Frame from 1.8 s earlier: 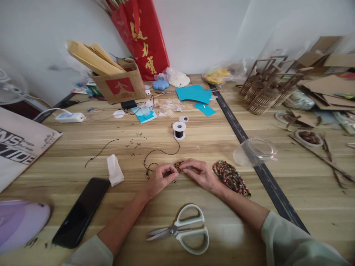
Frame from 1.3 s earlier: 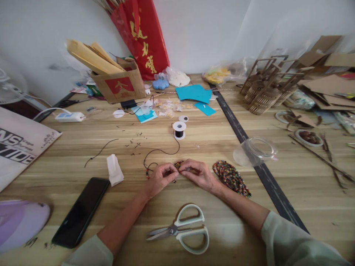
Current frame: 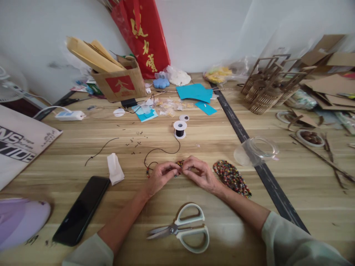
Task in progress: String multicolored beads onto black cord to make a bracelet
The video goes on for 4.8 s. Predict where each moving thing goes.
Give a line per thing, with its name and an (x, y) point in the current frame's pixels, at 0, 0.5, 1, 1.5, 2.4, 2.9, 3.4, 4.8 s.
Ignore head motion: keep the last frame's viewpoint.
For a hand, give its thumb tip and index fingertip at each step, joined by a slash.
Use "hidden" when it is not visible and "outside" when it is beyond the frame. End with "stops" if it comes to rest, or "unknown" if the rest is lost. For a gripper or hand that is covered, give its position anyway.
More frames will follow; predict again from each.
left hand: (180, 171)/(181, 171) (181, 174)/(183, 173) (181, 174)/(178, 178) (177, 175)/(174, 177) (174, 169)/(172, 172) stops
right hand: (185, 172)/(184, 174) (185, 173)/(183, 174) (187, 167)/(185, 167) (188, 162)/(185, 163) (183, 171)/(179, 171) stops

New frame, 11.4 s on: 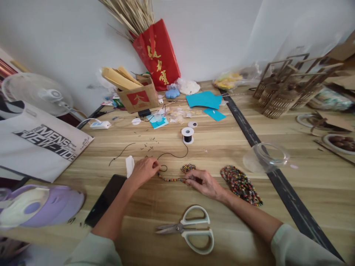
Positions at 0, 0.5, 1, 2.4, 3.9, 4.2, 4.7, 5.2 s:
black cord strung with multicolored beads: (171, 180) (171, 180) (163, 199) (178, 185) (180, 182) stops
left hand: (160, 167)/(158, 169) (158, 168)/(157, 171) (154, 172)/(152, 176) (179, 188)/(180, 185) (177, 180)/(183, 180) (177, 180)/(182, 181) (178, 180)/(182, 181) (178, 180)/(178, 180)
right hand: (186, 181)/(186, 184) (187, 182)/(185, 184) (184, 195)/(183, 199) (187, 182)/(186, 185) (188, 183)/(191, 187) stops

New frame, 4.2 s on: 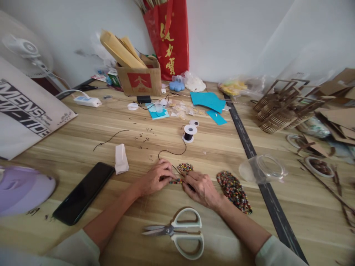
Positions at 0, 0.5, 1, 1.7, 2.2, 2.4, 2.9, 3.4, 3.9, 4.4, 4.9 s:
left hand: (173, 178)/(179, 181) (175, 179)/(178, 180) (174, 178)/(174, 179) (170, 178)/(172, 177) (171, 176)/(173, 178) (170, 176)/(174, 178) (169, 177)/(172, 176) (168, 175)/(170, 177) (165, 173)/(168, 174) (161, 172)/(167, 176) (157, 170)/(164, 177)

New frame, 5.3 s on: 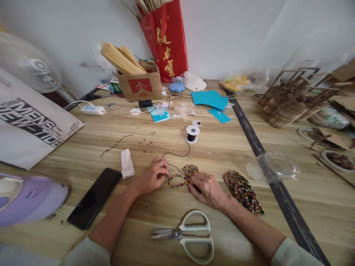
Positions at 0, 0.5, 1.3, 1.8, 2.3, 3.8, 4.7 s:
left hand: (162, 174)/(171, 180) (169, 181)/(169, 181) (169, 184)/(170, 186) (168, 181)/(171, 184) (170, 182)/(172, 185) (178, 184)/(179, 186) (181, 184)/(184, 183)

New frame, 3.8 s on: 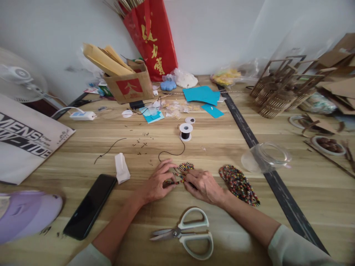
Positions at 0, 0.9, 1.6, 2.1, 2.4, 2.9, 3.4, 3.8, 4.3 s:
black cord strung with multicolored beads: (174, 180) (175, 180) (176, 178) (179, 179) (179, 178) (178, 180) (175, 185) (177, 190) (179, 191)
left hand: (174, 184)/(176, 185) (177, 183)/(180, 182) (178, 184)/(181, 186) (179, 179)/(185, 178) (181, 180)/(185, 179) (182, 179)/(185, 182) (184, 179)/(183, 181) (187, 176)/(182, 178) (186, 182)/(186, 183)
right hand: (186, 182)/(188, 186) (185, 182)/(188, 185) (186, 181)/(186, 183) (186, 181)/(187, 184) (186, 181)/(187, 184) (186, 181)/(186, 183) (187, 180)/(185, 171) (188, 172)/(189, 173) (187, 174)/(187, 176)

